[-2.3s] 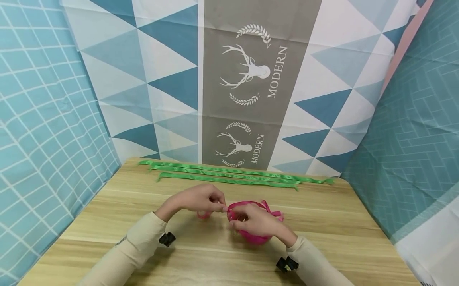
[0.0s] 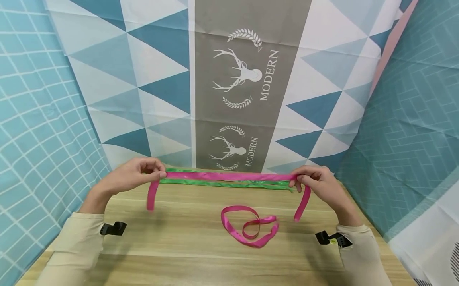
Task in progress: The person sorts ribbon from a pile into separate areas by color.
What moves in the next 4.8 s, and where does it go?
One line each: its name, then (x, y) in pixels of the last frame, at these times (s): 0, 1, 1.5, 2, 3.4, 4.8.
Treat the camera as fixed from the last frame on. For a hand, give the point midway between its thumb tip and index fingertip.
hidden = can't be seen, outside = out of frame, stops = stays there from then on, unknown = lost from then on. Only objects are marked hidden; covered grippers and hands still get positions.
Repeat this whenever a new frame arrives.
pink satin ribbon: (229, 176) (230, 174) (231, 175) (245, 197) (260, 188) (234, 187)
left hand: (158, 179) (160, 172) (161, 172) (172, 178) (249, 197) (164, 187)
right hand: (291, 178) (290, 174) (290, 176) (288, 178) (278, 184) (293, 190)

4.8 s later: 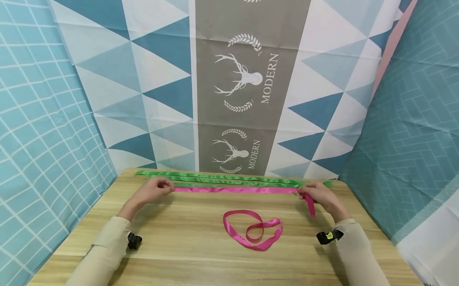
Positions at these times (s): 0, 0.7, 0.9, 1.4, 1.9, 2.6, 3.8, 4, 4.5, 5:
pink satin ribbon: (237, 190) (224, 202) (224, 202) (223, 202) stops
pink satin ribbon: (252, 232) (252, 232) (252, 232) (252, 232) (252, 232) (250, 232) (246, 227) (242, 206) (242, 192) (241, 184)
left hand: (168, 190) (140, 201) (139, 200) (136, 197) (150, 177) (188, 188) (228, 215) (224, 212) (204, 196) (195, 190)
right hand: (296, 192) (298, 209) (300, 210) (304, 210) (294, 192) (251, 223) (250, 210) (255, 207) (270, 201) (281, 196)

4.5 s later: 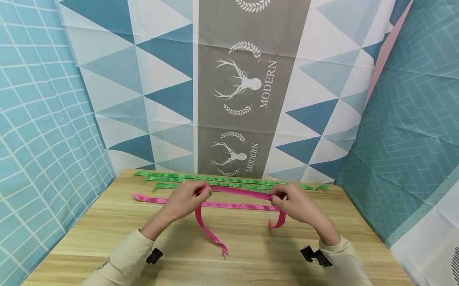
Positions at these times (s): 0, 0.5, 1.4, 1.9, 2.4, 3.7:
pink satin ribbon: (240, 192) (240, 185) (231, 180) (224, 189) (221, 200) (219, 209)
left hand: (203, 196) (195, 190) (166, 174) (144, 188) (131, 198) (124, 204)
right hand: (267, 202) (278, 196) (285, 195) (288, 197) (292, 210) (298, 217)

